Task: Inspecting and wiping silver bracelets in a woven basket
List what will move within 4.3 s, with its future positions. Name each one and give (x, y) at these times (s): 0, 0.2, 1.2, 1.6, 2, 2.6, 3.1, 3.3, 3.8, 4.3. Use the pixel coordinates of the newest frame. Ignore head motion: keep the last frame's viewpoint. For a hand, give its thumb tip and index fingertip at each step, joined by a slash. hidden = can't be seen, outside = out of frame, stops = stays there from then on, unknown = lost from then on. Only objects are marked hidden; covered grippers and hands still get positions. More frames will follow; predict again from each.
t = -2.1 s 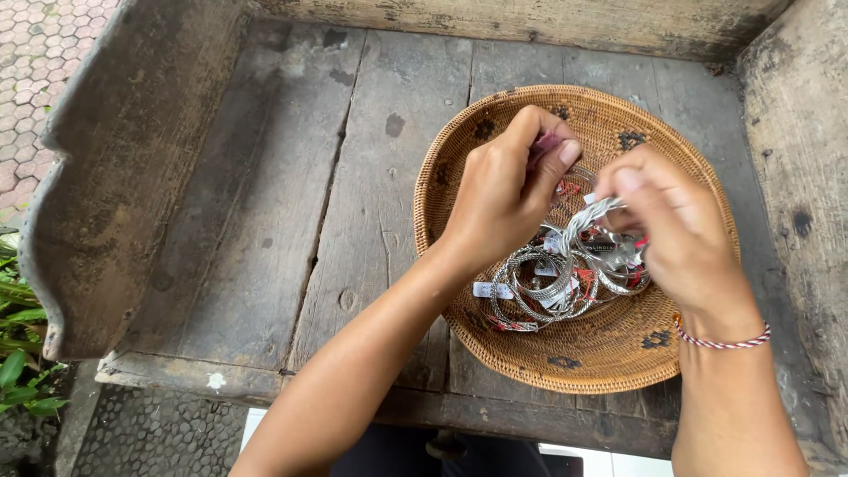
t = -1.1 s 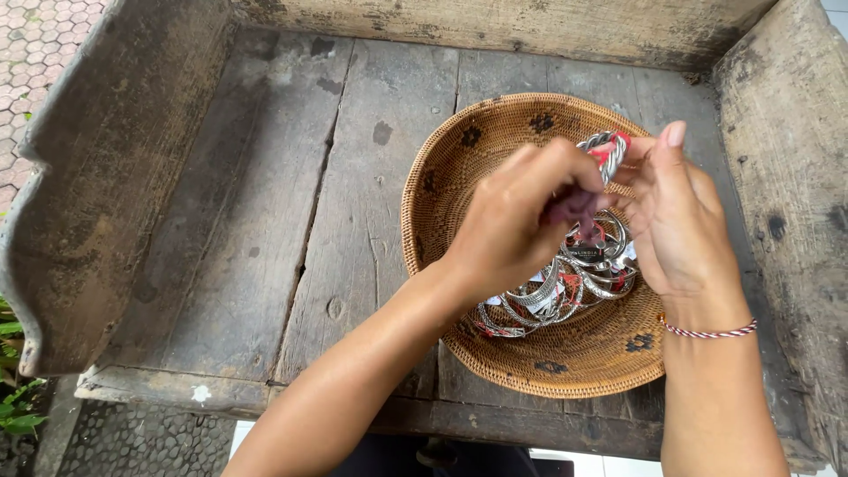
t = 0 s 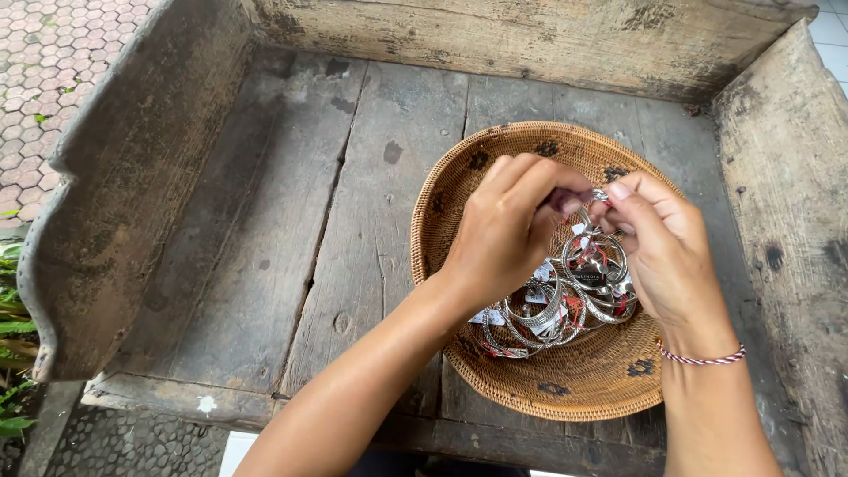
twisted silver bracelet: (596, 201) (578, 193) (578, 204) (586, 205) (585, 208) (589, 208) (590, 214) (584, 204) (595, 200) (597, 202)
purple polishing cloth: (564, 200) (544, 185) (547, 190) (569, 199) (562, 202) (562, 200) (570, 209) (552, 187) (556, 185) (559, 190)
left hand: (540, 210)/(580, 192) (541, 189)/(560, 172) (556, 186)/(560, 184) (573, 200)/(573, 194) (569, 199)/(574, 196) (570, 197)/(576, 196) (549, 219)/(579, 205) (551, 192)/(561, 185) (563, 186)/(562, 184) (564, 191)/(567, 191)
right hand: (612, 188)/(605, 208) (599, 198)/(588, 203) (596, 210)/(586, 235) (596, 211)/(585, 229) (594, 212)/(587, 232) (602, 211)/(587, 227) (601, 216)/(587, 228) (610, 212)/(599, 229) (624, 211)/(608, 218) (626, 211)/(610, 219)

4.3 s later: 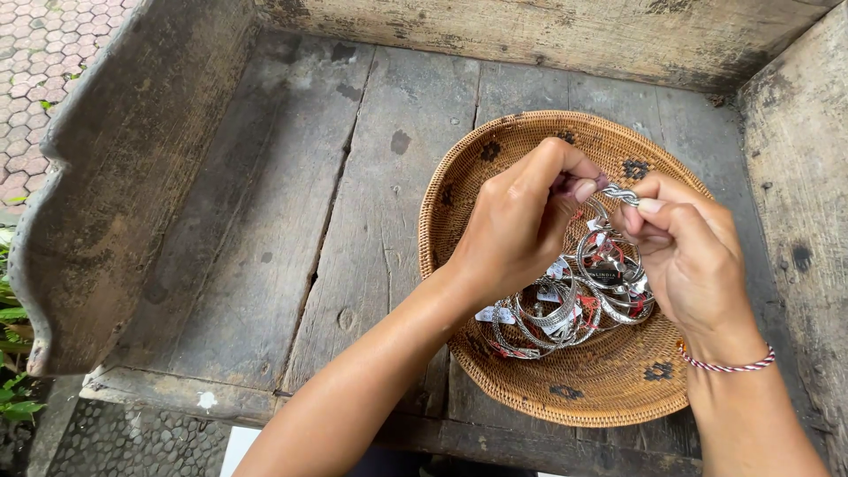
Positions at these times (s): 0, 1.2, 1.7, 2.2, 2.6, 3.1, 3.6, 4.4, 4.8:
twisted silver bracelet: (617, 197) (627, 203) (628, 208) (633, 198) (630, 218) (627, 200) (588, 212) (523, 248) (497, 263)
purple polishing cloth: (578, 184) (588, 193) (589, 193) (586, 190) (598, 211) (587, 202) (574, 191) (554, 174) (599, 214)
double-band silver bangle: hidden hidden hidden hidden hidden hidden hidden (639, 190) (639, 216)
left hand: (583, 186)/(587, 185) (602, 199)/(598, 194) (601, 200)/(596, 194) (600, 199)/(597, 190) (592, 216)/(605, 208) (550, 212)/(586, 203) (523, 189)/(572, 161) (541, 175)/(579, 151) (630, 221)/(636, 220)
right hand: (646, 208)/(629, 215) (658, 207)/(643, 225) (653, 213)/(644, 235) (673, 203)/(662, 228) (648, 213)/(646, 241) (661, 205)/(657, 230) (627, 181)/(596, 165) (642, 188)/(679, 167) (607, 212)/(618, 162)

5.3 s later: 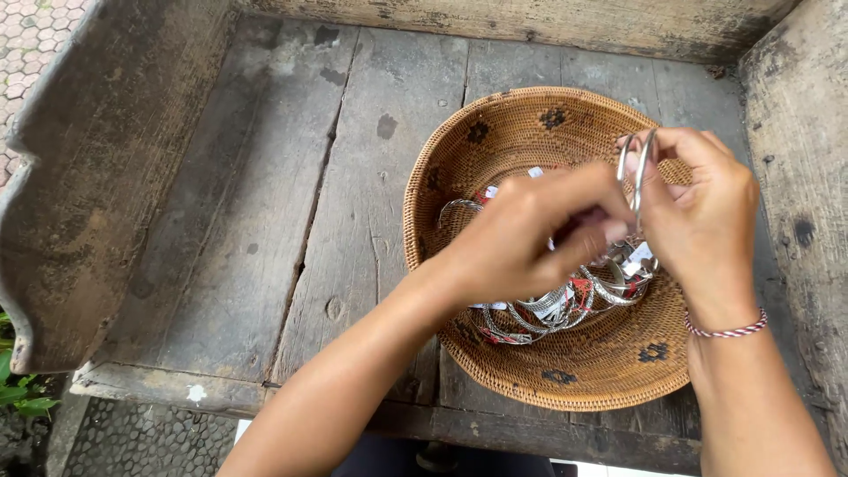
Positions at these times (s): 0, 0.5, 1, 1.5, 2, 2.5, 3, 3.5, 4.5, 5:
purple polishing cloth: (583, 223) (553, 162) (505, 156) (502, 150) (498, 144) (494, 137) (507, 131) (563, 166) (551, 158) hidden
double-band silver bangle: (636, 179) (587, 214) (631, 166) (666, 113) (626, 148) (611, 152) (615, 150) (600, 194) (590, 175) (578, 203)
price tag with red string: (535, 174) (535, 174) (535, 174) (544, 194) (593, 155) (564, 135) (572, 134) (635, 154) (649, 149) (722, 124)
left hand: (621, 232)/(616, 232) (582, 166)/(579, 165) (517, 162)/(514, 156) (513, 163)/(529, 172) (544, 152)/(575, 149) (533, 147)/(564, 119) (570, 145)/(588, 139) (612, 164)/(627, 146) (620, 149)/(595, 163) (582, 199)/(571, 194)
right hand: (640, 158)/(634, 145) (597, 174)/(594, 162) (656, 129)/(672, 140) (697, 148)/(668, 109) (619, 163)/(621, 111) (616, 167)/(618, 122) (680, 132)/(662, 138) (670, 139)/(656, 141) (637, 152)/(643, 146) (733, 119)/(736, 124)

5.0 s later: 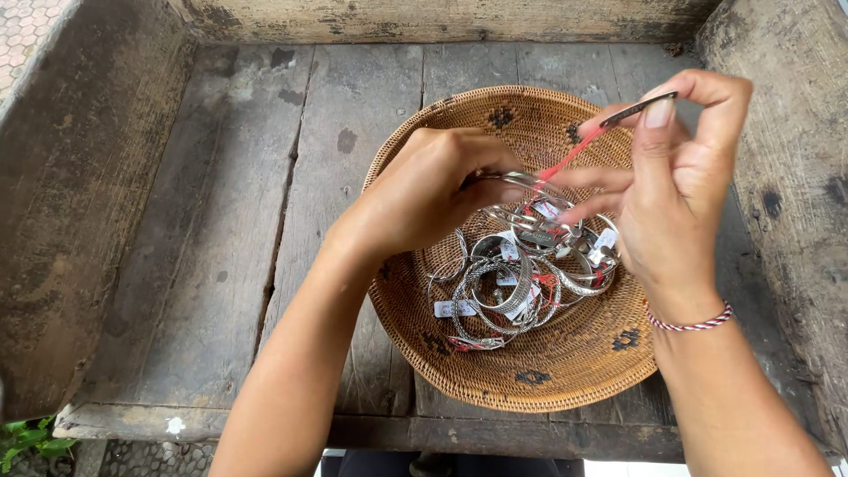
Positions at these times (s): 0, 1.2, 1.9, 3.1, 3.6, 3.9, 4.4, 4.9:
purple polishing cloth: hidden (474, 164) (517, 144) (493, 131) (498, 130) (501, 128) (507, 156) (513, 178)
double-band silver bangle: (523, 199) (517, 174) (554, 147) (530, 159) (545, 195) (537, 153) (550, 181) (539, 156)
left hand: (526, 195)/(517, 190) (540, 185)/(517, 137) (522, 141)/(532, 113) (511, 141)/(494, 139) (538, 154)/(532, 163) (513, 131)/(513, 124) (548, 164)/(536, 159) (534, 164)/(506, 169)
right hand: (656, 100)/(665, 105) (548, 159)/(541, 201) (596, 135)/(587, 170) (564, 166)/(550, 194) (562, 165)/(554, 197) (576, 161)/(568, 196) (566, 159)/(565, 195) (577, 147)/(575, 188)

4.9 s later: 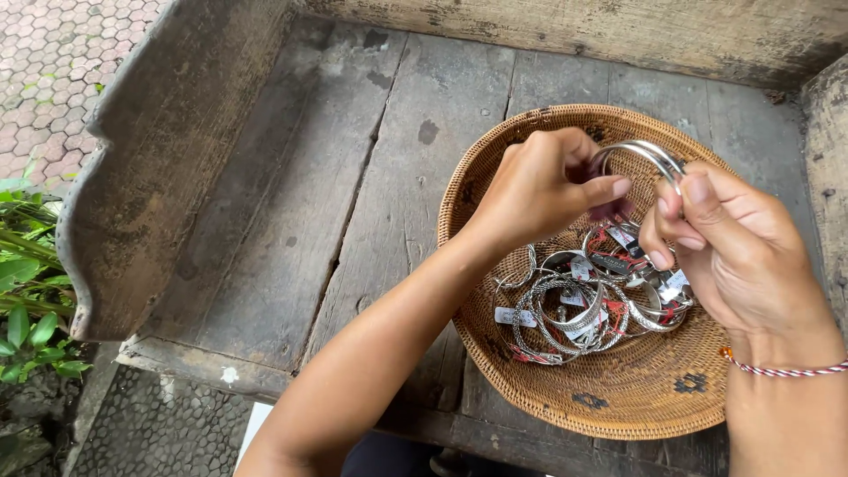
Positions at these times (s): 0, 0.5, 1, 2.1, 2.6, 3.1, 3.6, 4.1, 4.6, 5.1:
purple polishing cloth: (603, 196) (601, 156) (610, 167) (640, 145) (599, 164) (606, 172) (593, 167) (611, 164) (625, 168) (632, 160)
double-band silver bangle: (639, 179) (634, 190) (625, 197) (647, 194) (624, 186) (630, 196) (633, 187) (633, 190) (652, 180) (645, 188)
price tag with red string: hidden hidden hidden hidden hidden (583, 266) (602, 266) (622, 267) (627, 263) (631, 265)
left hand: (630, 186)/(597, 186) (618, 170)/(610, 173) (587, 167)/(607, 160) (638, 171)/(647, 146) (615, 177)/(605, 188) (614, 166)/(597, 170) (612, 181)/(591, 191) (620, 171)/(585, 167) (636, 184)/(598, 206) (636, 163)/(643, 144)
right hand: (689, 178)/(672, 217) (678, 186)/(652, 219) (656, 194)/(636, 222) (665, 190)/(643, 220) (651, 228)/(615, 240) (648, 211)/(625, 218) (662, 215)/(635, 218) (667, 199)/(634, 203) (696, 194)/(673, 211) (680, 184)/(657, 212)

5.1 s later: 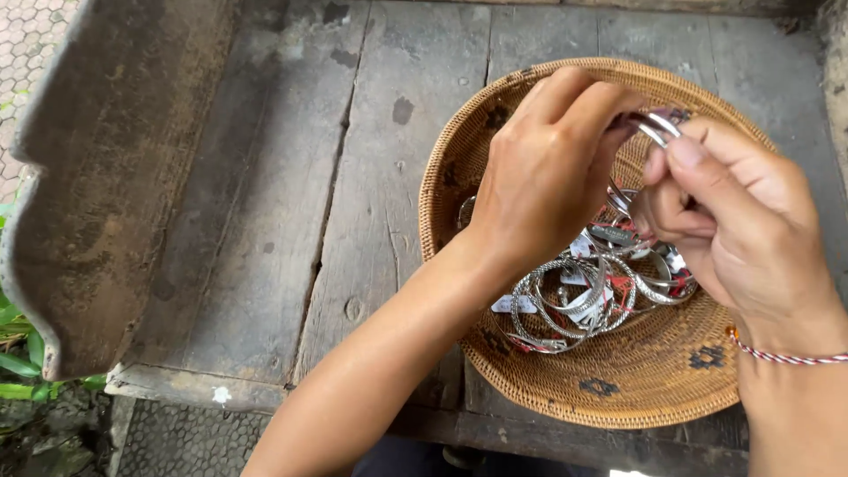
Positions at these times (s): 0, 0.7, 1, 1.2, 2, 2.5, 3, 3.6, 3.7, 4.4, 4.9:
purple polishing cloth: (625, 122) (603, 126) (604, 124) (622, 151) (595, 134) (623, 153) (601, 131) (570, 121) (564, 125) (584, 111) (563, 91)
double-band silver bangle: (643, 152) (642, 148) (640, 151) (646, 151) (631, 154) (649, 149) (648, 147) (620, 140) (614, 143) (621, 139) (616, 118)
price tag with red string: (632, 242) (638, 246) (640, 247) (638, 247) (628, 249) (622, 249) (608, 236) (594, 222) (594, 223) (618, 202) (654, 151)
left hand: (630, 125)/(636, 102) (606, 133)/(620, 108) (618, 132)/(630, 111) (632, 162)/(619, 162) (617, 139)/(598, 120) (639, 176)/(601, 159) (616, 135)/(593, 121) (584, 128)/(558, 120) (580, 130)/(562, 124) (596, 134)/(568, 125) (585, 90)/(544, 103)
right hand: (682, 145)/(657, 179) (694, 144)/(666, 186) (684, 147)/(658, 190) (698, 160)/(678, 198) (668, 153)/(649, 190) (698, 165)/(674, 197) (695, 142)/(665, 182) (663, 146)/(634, 155) (657, 153)/(636, 169) (665, 153)/(636, 177) (671, 143)/(641, 134)

